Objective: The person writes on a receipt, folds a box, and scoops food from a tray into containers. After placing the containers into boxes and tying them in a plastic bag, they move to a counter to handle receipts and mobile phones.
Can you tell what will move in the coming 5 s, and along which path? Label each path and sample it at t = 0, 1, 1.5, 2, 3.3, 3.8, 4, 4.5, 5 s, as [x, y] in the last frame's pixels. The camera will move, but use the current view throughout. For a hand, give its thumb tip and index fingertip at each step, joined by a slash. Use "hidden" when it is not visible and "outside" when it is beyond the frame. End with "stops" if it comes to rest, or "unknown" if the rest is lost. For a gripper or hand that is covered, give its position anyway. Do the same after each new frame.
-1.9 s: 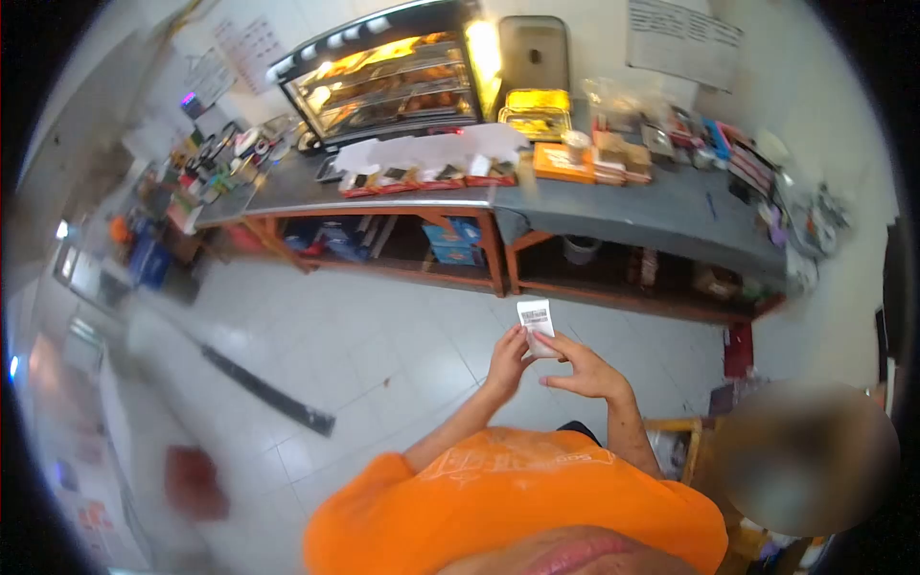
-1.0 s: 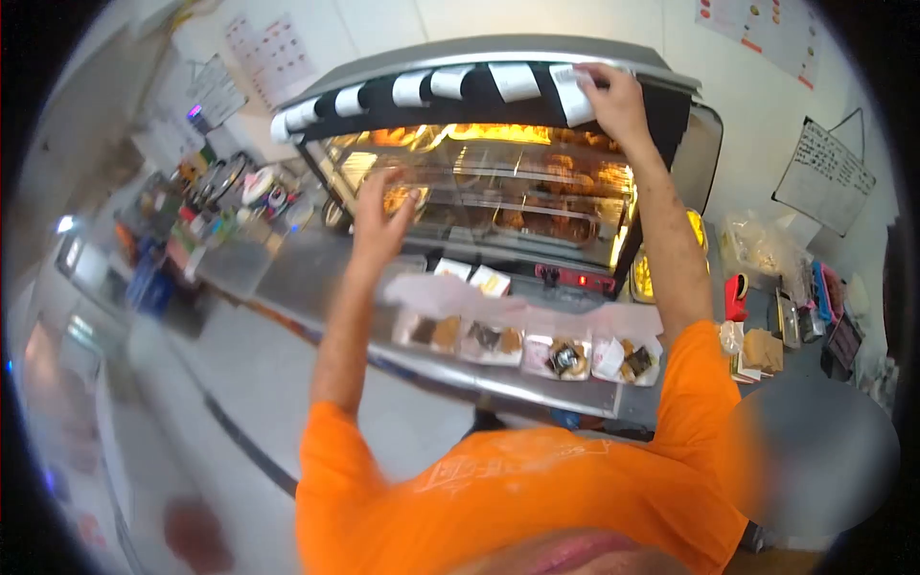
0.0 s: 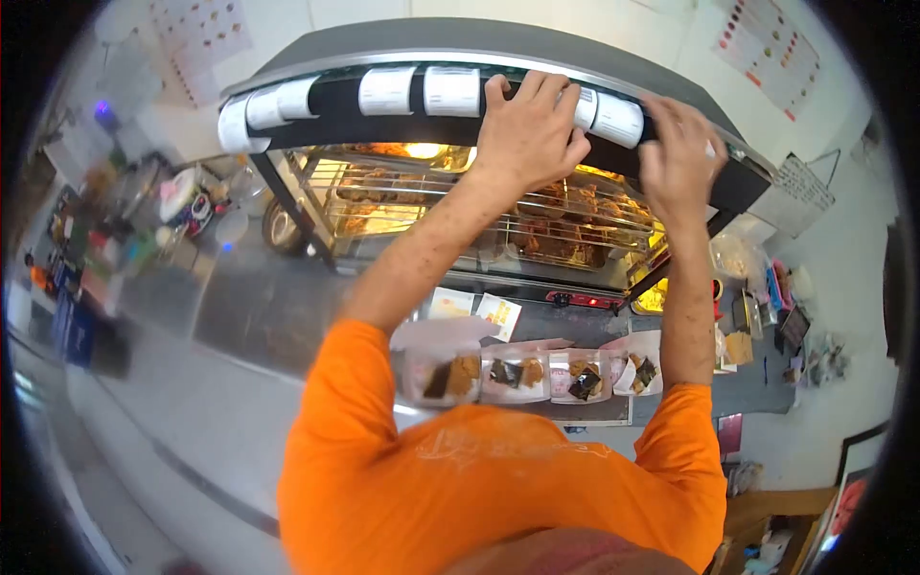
white printed receipt: [707, 148] [672, 135] [670, 147] [658, 142] hidden hidden hidden hidden hidden
white order slip: [618, 119] [618, 119] [583, 105] hidden hidden hidden hidden hidden hidden
white order slip: [581, 106] [543, 99] [548, 101] hidden hidden hidden hidden hidden hidden
long white receipt: [624, 377] [624, 377] [624, 377] [624, 377] [624, 377] [624, 377] [624, 377] [638, 386] [716, 373]
red-lidded meal box: [637, 374] [637, 374] [637, 374] [637, 374] [637, 374] [633, 373] [625, 373] [646, 388] [679, 384]
left hand: [576, 129]/[569, 97] [447, 105]/[440, 65] [543, 123]/[534, 85] [433, 102]/[418, 63] [487, 99]/[489, 58] [496, 346]/[494, 340] [564, 413]/[561, 417] [637, 389]/[637, 369] [721, 378]/[722, 371]
right hand: [654, 141]/[651, 102] [610, 127]/[612, 100] [598, 128]/[598, 95] [527, 114]/[531, 80] [609, 157]/[625, 122] [672, 369]/[675, 367] [661, 382]/[663, 387] [669, 400]/[665, 406] [742, 389]/[738, 388]

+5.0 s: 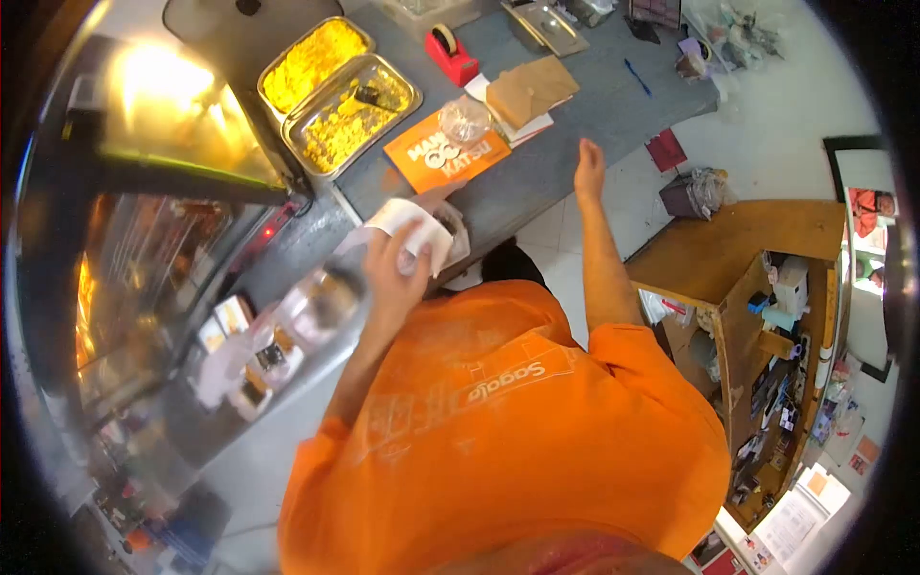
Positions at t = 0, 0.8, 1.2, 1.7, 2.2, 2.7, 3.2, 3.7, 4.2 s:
long white receipt: [413, 230] hidden hidden [543, 109] [504, 141] [462, 177] [422, 214] [409, 231] [409, 224]
red-lidded meal box: [436, 239] [436, 239] [436, 239] [436, 239] [436, 239] [449, 184] [423, 155] stops
orange katsu box: [447, 147] [492, 144] [558, 104] stops
plastic-wrapped sauce cup: [464, 119] [504, 135] [579, 90] [585, 73] stops
brown paper box: [519, 98] [562, 112] [622, 73] [622, 66] stops
brown paper box: [553, 82] [600, 72] [637, 46] [636, 57] stops
blue pen: [637, 76] [637, 76] hidden hidden hidden [678, 109] [613, 147] [493, 177] [455, 212]
left hand: [418, 241]/[416, 224] [439, 182]/[440, 186] [543, 103]/[539, 113] [541, 128]/[535, 122] [382, 281]/[366, 287] [403, 211]/[402, 221] [418, 224]/[402, 214] [444, 249]/[417, 228] [450, 241]/[409, 225]
right hand: [582, 143]/[581, 140] [592, 93]/[593, 81] [633, 66]/[629, 66] [643, 77]/[641, 75] [637, 71]/[637, 64] [678, 95]/[679, 93] [603, 147]/[596, 150] [491, 178]/[479, 177] [436, 209]/[444, 217]

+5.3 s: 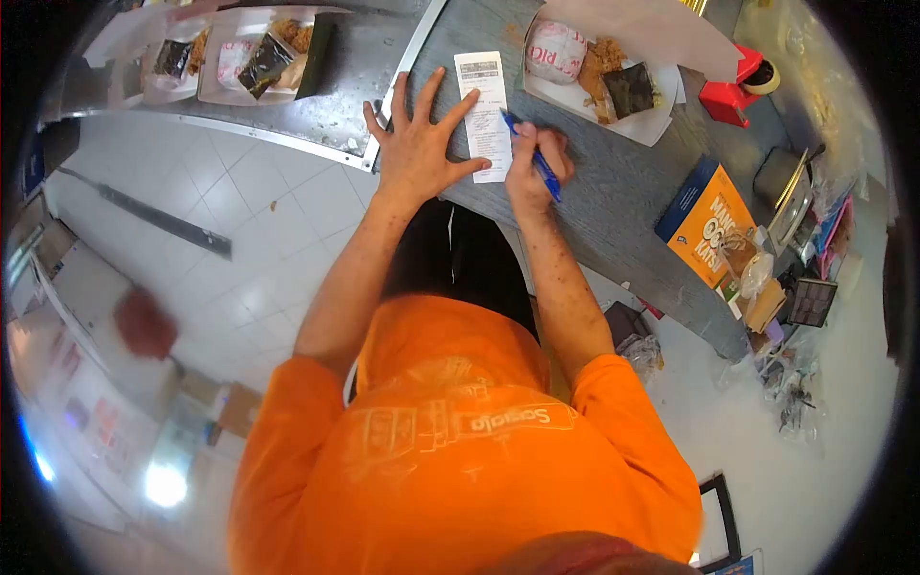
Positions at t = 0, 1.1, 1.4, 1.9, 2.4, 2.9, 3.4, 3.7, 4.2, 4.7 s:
red-lidded meal box: [599, 76] [599, 76] [604, 85] [600, 87] [620, 91] [602, 101] [606, 111] [606, 109] [610, 110] [619, 116]
left hand: [482, 167]/[478, 98] [489, 159]/[473, 72] [550, 50]/[521, 5] [561, 62]/[528, 33] [593, 39]/[569, 43] [563, 68]/[548, 50] [571, 73]/[541, 61] [581, 95]/[545, 64] [583, 96]/[544, 64] [613, 126]/[585, 66]
right hand: [528, 126]/[522, 137] [735, 36]/outside [621, 164]/[628, 93] [655, 114]/[665, 99] [701, 111]/[684, 102] [672, 129]/[663, 119] [714, 145]/[688, 118] [682, 129]/[667, 114] [676, 116]/[665, 119] [723, 136]/[693, 122]

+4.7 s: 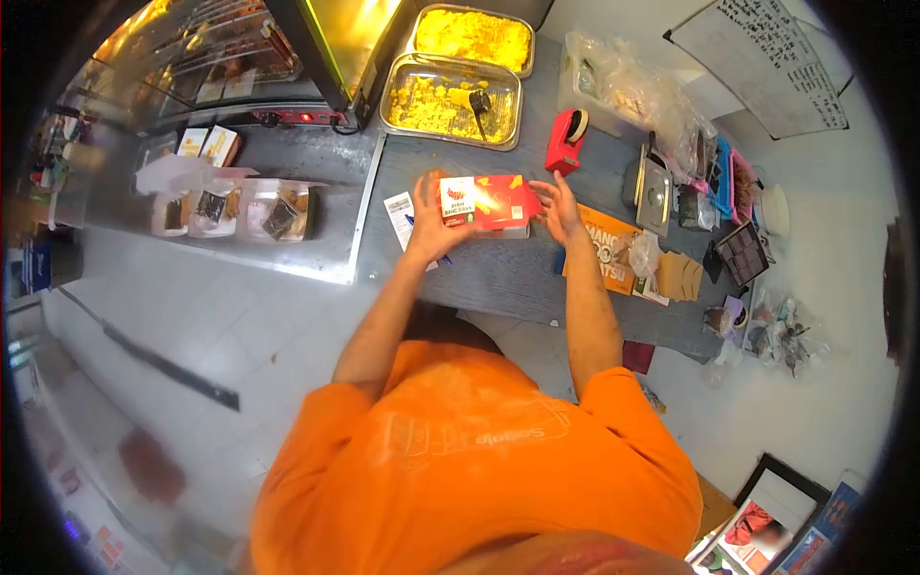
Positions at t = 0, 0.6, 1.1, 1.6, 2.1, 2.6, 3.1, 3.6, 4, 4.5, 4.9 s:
red-lidded meal box: [483, 206] [485, 213] [480, 213] [481, 216] [483, 216] [485, 213] [490, 209] [500, 219] [497, 223] [500, 221] [505, 221]
left hand: [467, 209]/[446, 186] [476, 179]/[450, 158] [431, 185]/[441, 184] [440, 189]/[441, 206] [441, 197]/[444, 203] [451, 208]/[450, 182] [478, 241]/[498, 223] [489, 247]/[511, 232] [493, 259]/[513, 237] [542, 228]/[536, 208] [563, 152]/[560, 146]
right hand: [547, 181]/[532, 185] [543, 206]/[533, 197] [529, 209]/[530, 200] [531, 209]/[523, 214] [528, 211]/[522, 215] [529, 213]/[543, 204] [526, 239]/[520, 227] [575, 146]/[569, 154] [572, 142]/[574, 151] [589, 150]/[590, 150] [587, 184]/[587, 181]

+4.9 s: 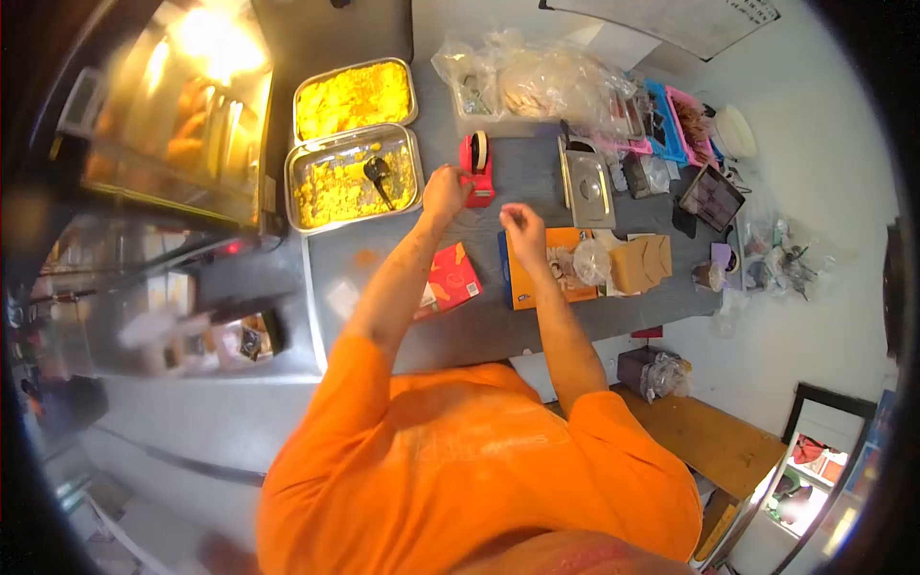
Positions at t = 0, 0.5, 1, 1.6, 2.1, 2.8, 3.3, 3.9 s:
long white receipt: [346, 300] [346, 300] [346, 300] [346, 300] [346, 300] [346, 300] [339, 308] [437, 278]
red-lidded meal box: [438, 283] [438, 283] [438, 283] [434, 278] [437, 264] [437, 278] stops
left hand: [472, 187]/[467, 180] [480, 176]/[479, 173] [486, 228]/[486, 218] [432, 310]/[442, 285] [430, 297]/[439, 263] [343, 333]/[332, 331] [333, 322]/[328, 315] [420, 285]/[408, 264]
right hand: [504, 213]/[505, 209] [510, 205]/[503, 207] [490, 201]/[481, 204] [478, 220]/[476, 227] [449, 285]/[459, 298] [484, 180]/[484, 181] [490, 219]/[497, 223] [444, 238]/[443, 235]

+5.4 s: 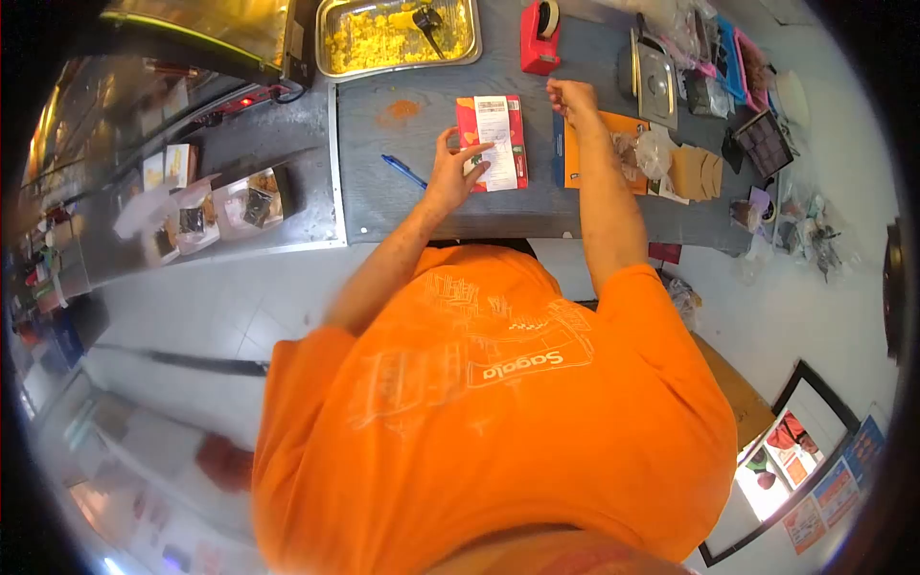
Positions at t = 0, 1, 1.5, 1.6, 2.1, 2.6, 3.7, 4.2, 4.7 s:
blue pen: [405, 171] [405, 171] [469, 175] [543, 176] [528, 191] [544, 170] [536, 128] hidden hidden
bunch of green sauce packets: hidden hidden hidden hidden hidden hidden outside [362, 109] [202, 222]
left hand: [484, 169]/[489, 148] [369, 203]/[358, 193] [398, 212]/[395, 205] [437, 207]/[435, 192] [483, 188]/[480, 163] [483, 189]/[480, 163] [415, 208]/[404, 200] [365, 147]/[352, 134] [217, 231]/[199, 225]
right hand: [547, 78]/[550, 85] [488, 196]/[492, 190] [450, 186]/[456, 187] [520, 171]/[519, 171] [511, 175]/[509, 180] [525, 155]/[522, 165] outside [341, 120]/[341, 112] [201, 234]/[198, 227]

